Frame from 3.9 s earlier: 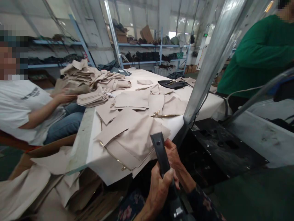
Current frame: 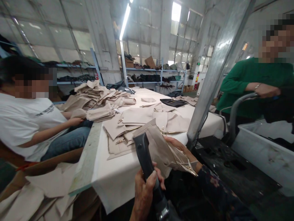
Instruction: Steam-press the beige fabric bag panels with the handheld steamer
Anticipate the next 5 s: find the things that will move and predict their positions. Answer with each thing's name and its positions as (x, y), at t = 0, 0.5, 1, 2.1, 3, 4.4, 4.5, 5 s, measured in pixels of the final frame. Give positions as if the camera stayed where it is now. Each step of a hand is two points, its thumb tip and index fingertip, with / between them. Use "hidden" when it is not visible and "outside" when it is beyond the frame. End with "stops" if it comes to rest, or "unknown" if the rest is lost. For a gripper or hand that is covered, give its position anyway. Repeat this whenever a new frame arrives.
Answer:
black handheld steamer nozzle with hose: (147, 163) (140, 166) (140, 167) (149, 152) (146, 168) (136, 153) (132, 155) (136, 168)
beige fabric bag with gold clasp: hidden hidden hidden (140, 139) (140, 141) (137, 133) (136, 133) (137, 139)
left hand: (156, 168)/(156, 165) (150, 170)/(147, 165) (149, 169)/(149, 168) (156, 150)/(158, 156) (155, 167)/(154, 169) (143, 152)/(143, 153) (139, 154)/(138, 154) (143, 166)/(143, 167)

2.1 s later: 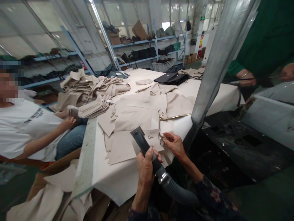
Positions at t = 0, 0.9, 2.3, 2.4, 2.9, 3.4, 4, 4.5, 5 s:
black handheld steamer nozzle with hose: (146, 149) (143, 168) (129, 154) (124, 158) (132, 170) (131, 170) (140, 169) (150, 148) (154, 149)
beige fabric bag with gold clasp: (136, 132) (136, 135) (130, 127) (129, 127) (132, 133) (130, 133) (123, 135) (128, 118) (130, 124)
left hand: (154, 146)/(157, 151) (153, 167)/(154, 167) (136, 153)/(138, 151) (131, 157)/(132, 154) (138, 168)/(141, 165) (141, 172)/(143, 169) (150, 171)/(153, 168) (159, 150)/(161, 152) (161, 148)/(164, 158)
right hand: (164, 140)/(162, 135) (165, 144)/(161, 134) (150, 130)/(146, 134) (150, 130)/(145, 135) (155, 139)/(157, 130) (153, 136)/(149, 131) (153, 141)/(143, 137) (157, 135)/(155, 132) (153, 132)/(154, 129)

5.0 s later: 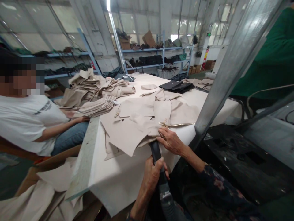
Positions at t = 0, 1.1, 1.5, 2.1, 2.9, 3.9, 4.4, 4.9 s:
black handheld steamer nozzle with hose: (157, 156) (142, 176) (133, 189) (136, 168) (126, 181) (140, 183) (141, 184) (120, 192)
beige fabric bag with gold clasp: (135, 128) (130, 124) (136, 128) (125, 153) (140, 161) (127, 176) (127, 173) hidden
right hand: (156, 138)/(157, 135) (145, 122)/(140, 109) (150, 133)/(146, 123) (151, 156)/(149, 154) (156, 153)/(153, 146) (152, 166)/(149, 164) (151, 166)/(144, 162) unknown

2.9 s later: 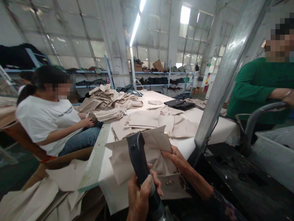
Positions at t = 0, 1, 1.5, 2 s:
black handheld steamer nozzle with hose: (141, 165) (150, 169) (150, 170) (136, 172)
beige fabric bag with gold clasp: (148, 158) (138, 166) (138, 165) hidden
left hand: (151, 171)/(152, 167) (161, 182)/(162, 177) (161, 180)/(161, 176) (149, 178)/(147, 172)
right hand: (162, 152)/(158, 148) (159, 160)/(155, 160) (157, 161)/(152, 158) unknown

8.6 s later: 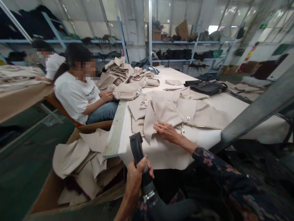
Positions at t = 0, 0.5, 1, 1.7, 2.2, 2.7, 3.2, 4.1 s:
black handheld steamer nozzle with hose: (139, 157) (152, 139) (140, 147) (146, 138) (136, 142) (123, 152) (151, 132) (181, 124)
beige fabric bag with gold clasp: (163, 117) (165, 117) (165, 115) (166, 125) (161, 119) (141, 120) (146, 127) (151, 130)
left hand: (148, 156)/(147, 157) (159, 139)/(158, 145) (149, 148)/(149, 150) (151, 139)/(151, 140) (144, 142)/(144, 142) (133, 155)/(133, 153) (158, 136)/(159, 136) (161, 111)/(165, 109)
right hand: (158, 130)/(154, 129) (161, 134)/(158, 132) (157, 124)/(158, 127) (156, 130)/(158, 133) (157, 111)/(162, 115) (162, 102)/(163, 108) (152, 153)/(152, 141) (178, 130)/(180, 132)

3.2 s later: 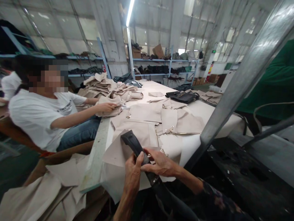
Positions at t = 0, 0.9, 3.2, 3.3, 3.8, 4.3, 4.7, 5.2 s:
black handheld steamer nozzle with hose: (137, 149) (166, 135) (163, 134) (158, 133) (152, 130) (158, 123) (165, 122) (190, 158)
beige fabric bag with gold clasp: (131, 144) (138, 146) hidden (139, 147) (139, 148) (142, 148) (141, 146) (139, 143)
left hand: (144, 152)/(145, 152) (147, 124)/(150, 121) unknown
right hand: (139, 173)/(138, 158) (164, 141)/(165, 143) (161, 144)/(163, 144) (156, 142)/(158, 142) (149, 136)/(152, 138) (155, 129)/(158, 132) (162, 129)/(165, 132) (189, 170)/(193, 172)

